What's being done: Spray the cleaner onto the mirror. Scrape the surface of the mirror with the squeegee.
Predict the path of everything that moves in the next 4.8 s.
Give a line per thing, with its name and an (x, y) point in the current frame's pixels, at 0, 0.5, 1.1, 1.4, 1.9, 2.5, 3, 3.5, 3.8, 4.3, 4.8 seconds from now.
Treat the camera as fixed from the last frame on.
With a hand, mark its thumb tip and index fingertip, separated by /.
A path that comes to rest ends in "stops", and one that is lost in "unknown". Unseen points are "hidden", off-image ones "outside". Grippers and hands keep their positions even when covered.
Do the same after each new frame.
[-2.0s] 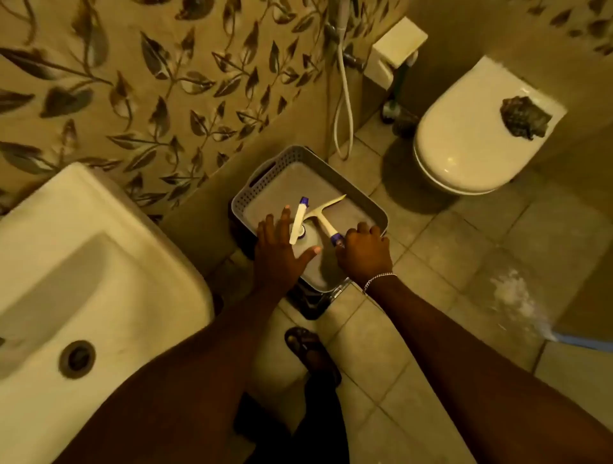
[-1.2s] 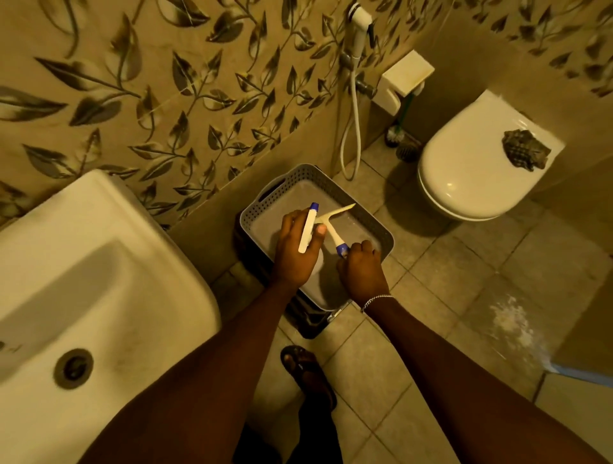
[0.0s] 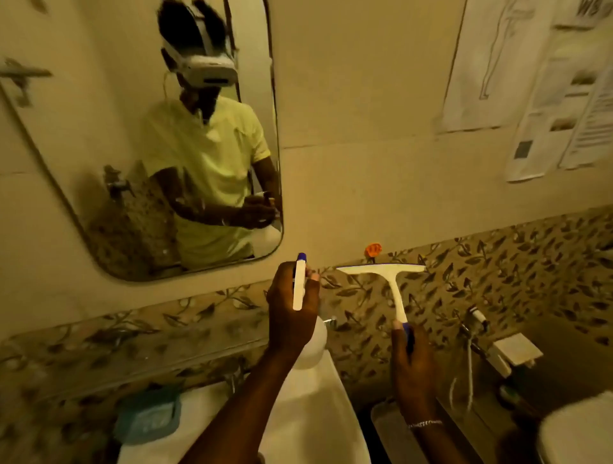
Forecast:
white spray bottle with blue nozzle: (314, 337) (180, 291) (117, 219) (121, 230) (121, 238) (126, 240) (55, 263) (40, 264) (56, 276) (87, 319) (122, 356)
white and blue squeegee: (396, 291) (287, 193) (202, 116) (195, 101) (134, 10) outside outside outside (63, 64) (93, 116) (96, 120)
left hand: (315, 273)/(310, 272) (166, 208)/(158, 204) (69, 99)/(66, 101) (82, 110)/(80, 115) (80, 123)/(77, 120) (79, 122)/(77, 122) outside outside (2, 170)/(18, 172) (75, 216)/(81, 212) (113, 270)/(123, 274)
right hand: (395, 327)/(392, 333) (294, 231)/(281, 233) (214, 168)/(200, 185) (205, 156)/(189, 167) (144, 74)/(147, 84) (117, 64)/(121, 71) outside/(46, 19) (32, 21)/(59, 35) (73, 118)/(84, 125) (99, 163)/(105, 173) (100, 167)/(105, 180)

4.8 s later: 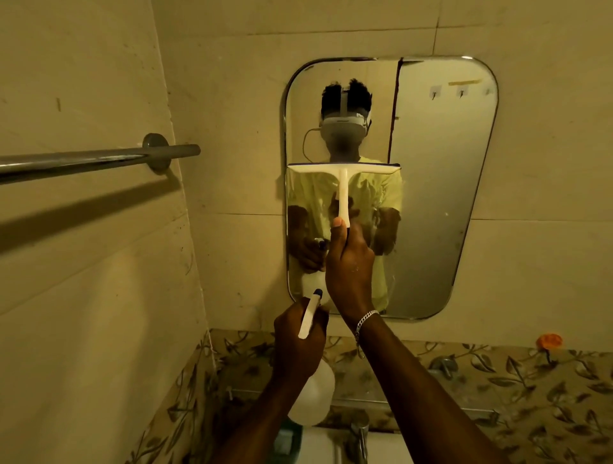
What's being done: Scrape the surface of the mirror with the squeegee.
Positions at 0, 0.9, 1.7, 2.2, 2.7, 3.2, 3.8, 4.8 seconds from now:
white spray bottle with blue nozzle: (318, 383) (288, 407) (321, 389) (391, 322) (415, 322) (400, 371) (372, 365) (350, 374)
white and blue squeegee: (344, 188) (327, 316) (373, 323) (481, 176) (536, 109) (472, 104) (433, 95) (396, 309)
left hand: (323, 305)/(322, 308) (286, 338)/(284, 329) (320, 319)/(320, 326) (396, 236)/(393, 239) (426, 230)/(420, 240) (397, 290)/(399, 297) (367, 289)/(368, 292) (347, 296)/(343, 298)
right hand: (339, 223)/(333, 232) (320, 353)/(316, 353) (367, 361)/(362, 369) (474, 219)/(453, 235) (527, 161)/(493, 181) (463, 143)/(446, 162) (431, 127)/(415, 147) (393, 345)/(385, 350)

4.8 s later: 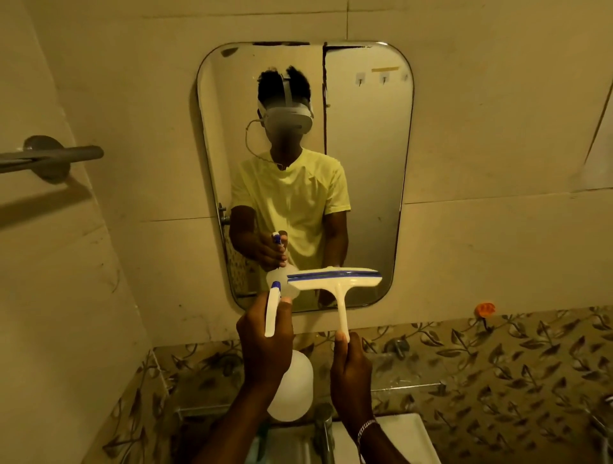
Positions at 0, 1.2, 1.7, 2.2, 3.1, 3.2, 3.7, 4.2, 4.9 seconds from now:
white spray bottle with blue nozzle: (294, 375) (322, 369) (352, 406) (324, 405) (329, 401) (334, 389) (348, 309) (336, 308) (342, 315)
white and blue squeegee: (341, 300) (400, 206) (402, 159) (368, 259) (377, 314) (388, 274) (401, 42) (386, 64) (386, 116)
left hand: (286, 295)/(285, 297) (316, 285)/(314, 294) (348, 319)/(347, 323) (319, 326)/(316, 328) (320, 325)/(323, 334) (326, 314)/(327, 326) (344, 218)/(340, 220) (330, 221)/(326, 216) (338, 232)/(334, 235)
right hand: (340, 337)/(334, 343) (402, 242)/(389, 256) (407, 193)/(392, 209) (368, 292)/(362, 301) (381, 349)/(370, 354) (394, 311)/(381, 319) (404, 73)/(393, 86) (386, 93)/(379, 105) (384, 145)/(377, 155)

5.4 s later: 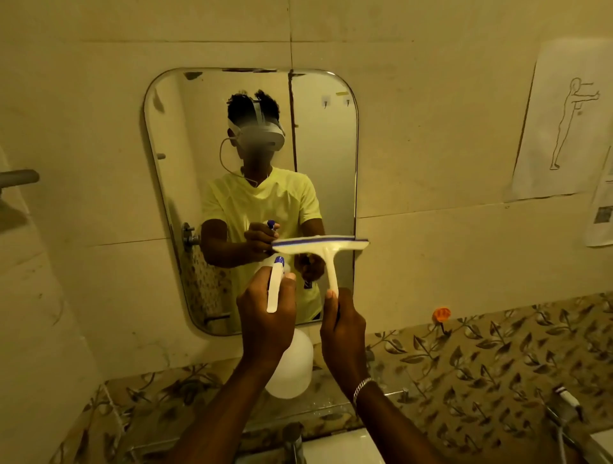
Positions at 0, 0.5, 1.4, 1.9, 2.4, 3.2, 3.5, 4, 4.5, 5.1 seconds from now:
white spray bottle with blue nozzle: (295, 354) (280, 374) (229, 339) (241, 398) (222, 404) (214, 411) (209, 421) (201, 433) (195, 424) (198, 414)
white and blue squeegee: (329, 263) (329, 332) (336, 320) (306, 159) (257, 88) (253, 180) (265, 266) (274, 349) (267, 313) (209, 85)
left hand: (288, 271)/(289, 272) (273, 292)/(270, 295) (221, 250)/(222, 252) (230, 321)/(230, 323) (211, 325)/(211, 328) (206, 329)/(207, 330) (199, 336)/(206, 341) (194, 347)/(194, 346) (185, 344)/(186, 353) (188, 337)/(188, 342)
right hand: (329, 294)/(325, 301) (330, 362)/(325, 368) (335, 352)/(330, 359) (307, 190)/(301, 196) (259, 111)/(263, 120) (255, 211)/(263, 204) (261, 297)/(258, 294) (269, 377)/(267, 383) (263, 345)/(259, 353) (208, 104)/(220, 109)

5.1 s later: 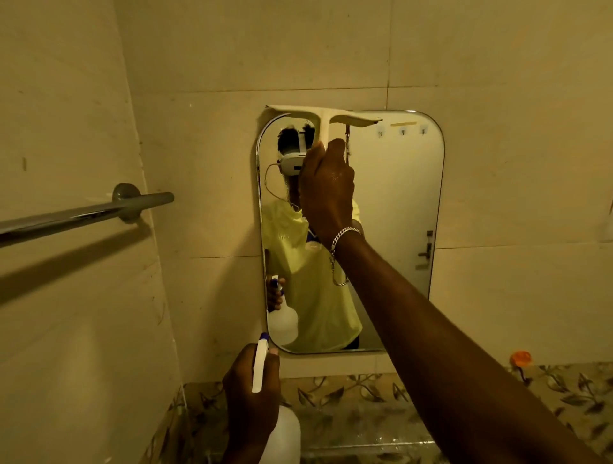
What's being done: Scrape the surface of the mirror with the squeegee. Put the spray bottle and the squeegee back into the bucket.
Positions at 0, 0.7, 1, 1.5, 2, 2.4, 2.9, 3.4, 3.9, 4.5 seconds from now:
white spray bottle with blue nozzle: (285, 428) (289, 421) (286, 424) (272, 442) (265, 452) (268, 455) (282, 452) (320, 404) (399, 414) outside
white and blue squeegee: (324, 127) (313, 134) (296, 160) (293, 279) (304, 360) (311, 377) (333, 367) (366, 309) (451, 330) outside
left hand: (274, 351)/(276, 356) (280, 343)/(281, 348) (280, 347)/(277, 346) (260, 359)/(264, 363) (255, 370)/(251, 367) (258, 372)/(255, 368) (276, 370)/(272, 368) (319, 321)/(317, 320) (399, 332)/(398, 333) (594, 451)/(579, 450)
right hand: (323, 143)/(327, 146) (310, 154)/(319, 151) (290, 186)/(298, 181) (288, 308)/(289, 304) (297, 391)/(297, 389) (305, 410)/(308, 404) (330, 404)/(326, 397) (367, 342)/(363, 342) (455, 364)/(446, 367) outside

